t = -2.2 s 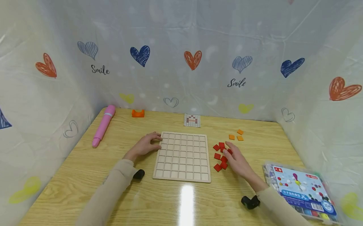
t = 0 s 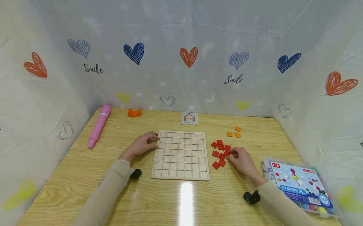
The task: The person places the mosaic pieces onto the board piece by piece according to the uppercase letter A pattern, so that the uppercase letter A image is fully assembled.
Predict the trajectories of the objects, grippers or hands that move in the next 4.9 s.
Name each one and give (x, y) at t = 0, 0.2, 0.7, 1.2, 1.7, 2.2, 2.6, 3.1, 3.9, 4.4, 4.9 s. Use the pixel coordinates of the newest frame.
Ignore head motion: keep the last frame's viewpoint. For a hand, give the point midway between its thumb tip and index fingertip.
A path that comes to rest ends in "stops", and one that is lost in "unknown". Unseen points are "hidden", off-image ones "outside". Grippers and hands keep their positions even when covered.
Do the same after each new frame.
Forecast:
red square mosaic tile: (226, 154) (228, 152) (220, 142) (200, 133) (187, 133) (182, 135) stops
right hand: (227, 155) (229, 153) (220, 142) (200, 133) (186, 133) (181, 135) (181, 135) (181, 135) (181, 133) (197, 135) (216, 148)

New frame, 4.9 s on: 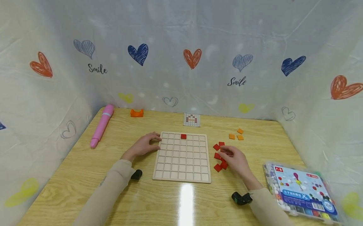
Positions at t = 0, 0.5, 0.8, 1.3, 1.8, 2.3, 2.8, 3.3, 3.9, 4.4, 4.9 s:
red square mosaic tile: (224, 166) (224, 166) (224, 165) (224, 165) (223, 165) (225, 166) (226, 165) (221, 153) (201, 137) (185, 137) (179, 141)
right hand: (219, 150) (226, 165) (225, 167) (225, 167) (224, 166) (225, 167) (224, 166) (220, 155) (201, 138) (184, 138) (178, 141)

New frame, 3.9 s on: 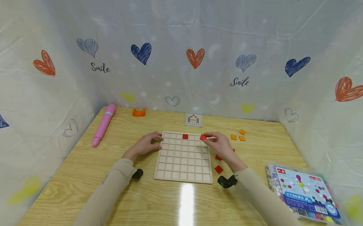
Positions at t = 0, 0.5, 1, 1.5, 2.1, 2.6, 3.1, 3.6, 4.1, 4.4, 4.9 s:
red square mosaic tile: (203, 137) (187, 137) (181, 141) stops
right hand: (203, 138) (186, 138) (179, 140) (178, 141) (178, 141) (185, 144) (210, 150) (227, 154) (224, 167) (223, 169) (218, 170)

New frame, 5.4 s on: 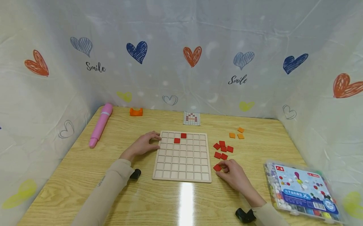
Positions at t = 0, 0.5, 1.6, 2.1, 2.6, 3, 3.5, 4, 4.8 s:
red square mosaic tile: (217, 168) (218, 168) (211, 151) (200, 142) (193, 141) (191, 141) stops
right hand: (217, 170) (217, 169) (210, 152) (200, 143) (192, 141) stops

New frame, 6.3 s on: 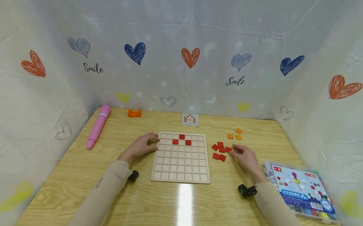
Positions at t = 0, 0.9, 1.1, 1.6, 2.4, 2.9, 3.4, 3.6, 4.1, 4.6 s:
red square mosaic tile: (228, 149) (231, 151) (234, 151) (234, 152) (218, 145) (191, 144) (179, 146) (176, 147) (170, 147) (168, 147)
right hand: (231, 149) (230, 151) (232, 151) (232, 152) (216, 145) (191, 145) (177, 147) (175, 147) (169, 147) (167, 147)

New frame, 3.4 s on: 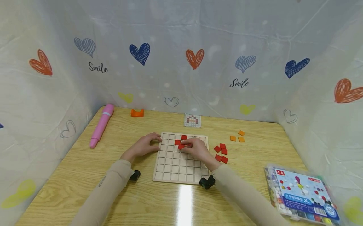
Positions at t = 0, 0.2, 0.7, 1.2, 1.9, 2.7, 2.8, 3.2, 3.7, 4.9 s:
red square mosaic tile: (181, 147) (179, 148) (172, 148) stops
right hand: (180, 147) (177, 148) (171, 148) (169, 148) (169, 147) (191, 147) (198, 147) (219, 153) (228, 159) (224, 163)

